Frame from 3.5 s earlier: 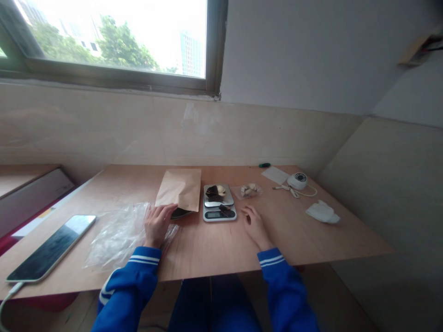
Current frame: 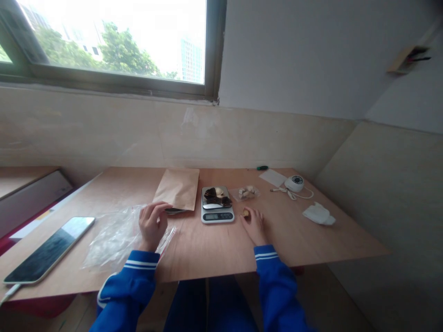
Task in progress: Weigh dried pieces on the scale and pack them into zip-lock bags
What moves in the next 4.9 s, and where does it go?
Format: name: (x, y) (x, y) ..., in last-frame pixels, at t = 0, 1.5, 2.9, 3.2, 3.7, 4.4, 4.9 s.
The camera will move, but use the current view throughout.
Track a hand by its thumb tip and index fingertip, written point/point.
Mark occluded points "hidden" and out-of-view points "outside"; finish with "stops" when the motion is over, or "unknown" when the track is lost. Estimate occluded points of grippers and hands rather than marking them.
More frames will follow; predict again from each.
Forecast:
small clear zip-lock bag: hidden (191, 223) (194, 207) (191, 207) (195, 208) stops
dark dried piece: (226, 201) (226, 201) (225, 200) (227, 201) (211, 195) hidden hidden
brown dried pieces: hidden hidden hidden hidden hidden (214, 201) (203, 193)
left hand: (162, 209)/(170, 207) (194, 244)/(194, 240) (191, 222)/(186, 209) (191, 219)/(181, 206) (196, 219)/(187, 206) (192, 217)/(185, 211) (195, 218)/(187, 211)
right hand: (243, 215)/(245, 209) (195, 243)/(192, 243) (228, 201)/(227, 194) (226, 204)/(225, 198) (209, 195)/(209, 187) (213, 202)/(211, 199) (210, 191)/(208, 191)

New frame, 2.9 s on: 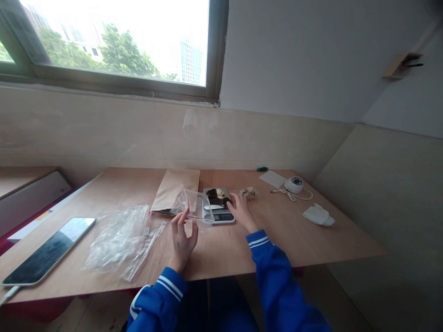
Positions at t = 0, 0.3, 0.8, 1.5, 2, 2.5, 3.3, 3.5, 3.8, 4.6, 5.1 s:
dark dried piece: (226, 201) (228, 202) (212, 196) hidden hidden hidden hidden hidden hidden hidden hidden
brown dried pieces: hidden hidden hidden (215, 202) (205, 194) hidden hidden hidden hidden hidden hidden
bunch of dark and pale dried pieces: (216, 196) (216, 196) (216, 196) (216, 196) (214, 195) (212, 194) (210, 190) (201, 195) (194, 205) (195, 210) (197, 213)
left hand: (193, 222)/(188, 209) (193, 219)/(183, 207) (197, 220)/(189, 207) (194, 218)/(187, 212) (196, 219)/(189, 212) (195, 220)/(189, 213) (195, 219)/(188, 212) (194, 219)/(188, 212) (194, 220)/(187, 214) (194, 222)/(187, 218) (186, 216)/(173, 207)
right hand: (229, 202)/(228, 195) (227, 205)/(226, 199) (211, 196)/(211, 188) (214, 203)/(212, 200) (212, 192)/(210, 192) (214, 195)/(213, 187) (213, 189)/(210, 188) (203, 196)/(200, 194) (196, 195)/(194, 191) (199, 215)/(203, 200) (211, 207)/(207, 204)

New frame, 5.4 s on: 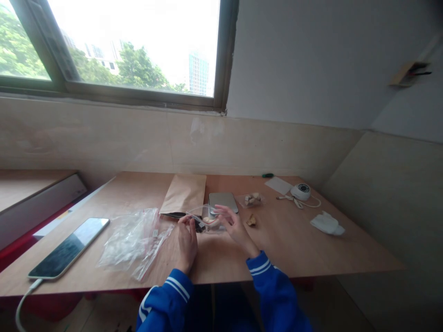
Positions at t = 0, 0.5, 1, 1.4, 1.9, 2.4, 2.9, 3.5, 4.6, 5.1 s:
small clear zip-lock bag: (206, 221) (206, 226) (208, 230) (210, 231) (213, 230) (213, 230) (214, 230) (214, 230) (216, 231) (217, 232)
bunch of dark and pale dried pieces: (206, 223) (207, 229) (209, 233) (210, 234) (214, 233) (214, 234) (215, 233) (215, 233) (217, 235) (217, 236)
left hand: (191, 221)/(190, 218) (190, 221)/(190, 218) (187, 222)/(188, 222) (189, 220)/(188, 220) (195, 217)/(194, 216) (194, 218)/(193, 217) (196, 219)/(195, 218) (199, 219)/(197, 217) (200, 220)/(198, 221) (201, 221)/(201, 218)
right hand: (220, 216)/(216, 207) (215, 226)/(217, 227) (221, 218)/(220, 219) (226, 219)/(226, 221) (232, 219)/(231, 219) (234, 219)/(232, 219) (237, 219)/(234, 220) (232, 220)/(231, 219) (234, 219)/(232, 220) (231, 221)/(229, 221)

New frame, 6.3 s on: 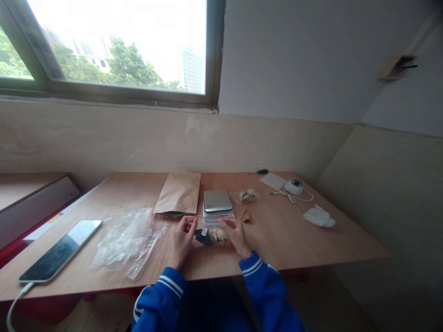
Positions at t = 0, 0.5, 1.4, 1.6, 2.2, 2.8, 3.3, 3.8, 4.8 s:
small clear zip-lock bag: (210, 232) (210, 233) (210, 234) (211, 234) (211, 233) (206, 236) (208, 236) (208, 235) (226, 225)
bunch of dark and pale dried pieces: (210, 236) (211, 235) (211, 237) (212, 238) (212, 237) (206, 241) (208, 241) (208, 240) (228, 228)
left hand: (197, 220)/(196, 223) (198, 221)/(197, 221) (199, 223)/(198, 223) (200, 223)/(200, 223) (201, 224)/(200, 223) (198, 228)/(199, 225) (198, 227)/(198, 224) (193, 225)/(197, 224) (191, 226)/(199, 227)
right hand: (220, 220)/(218, 221) (222, 219)/(221, 222) (218, 222)/(217, 221) (218, 222)/(218, 223) (221, 220)/(221, 214) (204, 223)/(203, 228) (206, 223)/(205, 224) (214, 222)/(212, 225) (247, 213)/(243, 215)

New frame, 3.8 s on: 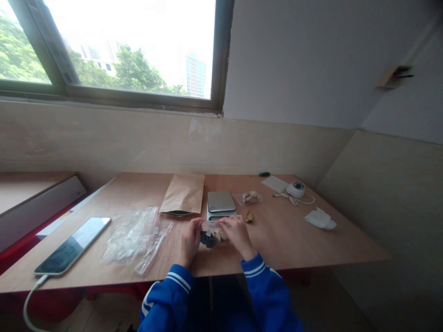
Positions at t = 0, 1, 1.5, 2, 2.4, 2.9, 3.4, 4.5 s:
brown kraft paper pouch: (184, 195) (184, 195) (184, 195) (184, 195) (184, 195) (184, 195) (186, 192) (196, 200)
small clear zip-lock bag: (213, 233) (230, 224) (252, 204) stops
tan dried slice: (248, 218) (248, 218) (248, 218) (246, 216) (227, 204) (232, 204) stops
bunch of dark and pale dried pieces: (213, 238) (233, 227) (253, 206) stops
left hand: (199, 224)/(202, 223) (196, 225)/(204, 226) (196, 222)/(201, 230) (196, 222)/(202, 230) (195, 222)/(203, 234) (190, 220)/(193, 217) (177, 207)/(180, 203) (195, 212)/(196, 207)
right hand: (219, 221)/(216, 224) (251, 213)/(246, 215) (261, 200)/(263, 193) (245, 216)/(242, 217) (227, 202)/(225, 201) (242, 215)/(236, 212) (241, 217)/(234, 217) unknown

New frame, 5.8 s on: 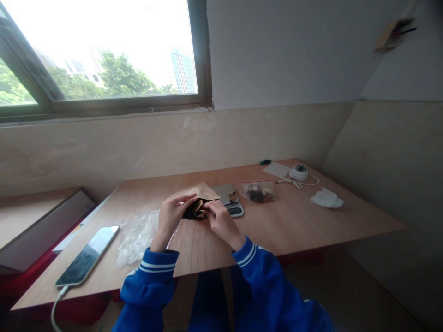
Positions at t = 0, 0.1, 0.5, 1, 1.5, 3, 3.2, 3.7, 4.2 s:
brown kraft paper pouch: (196, 198) (196, 198) (192, 197) (189, 198) (189, 199) (189, 199) (190, 198) (184, 195) (184, 195)
handful of brown and tan dried slices: (201, 207) (201, 208) (224, 192) (220, 191) (218, 197) (218, 197) (219, 196) stops
left hand: (195, 199)/(194, 196) (195, 199)/(194, 196) (186, 195)/(186, 192) (189, 213)/(189, 207) (190, 214)/(190, 208) (191, 215)/(191, 208) (191, 215)/(191, 208) (184, 211)/(182, 206) (164, 223)/(160, 219)
right hand: (208, 211)/(200, 210) (209, 211)/(201, 210) (223, 199)/(224, 194) (225, 192)/(220, 191) (225, 193)/(218, 192) (219, 195)/(216, 194) (224, 194)/(219, 192) (245, 200)/(239, 197) (250, 206)/(243, 205)

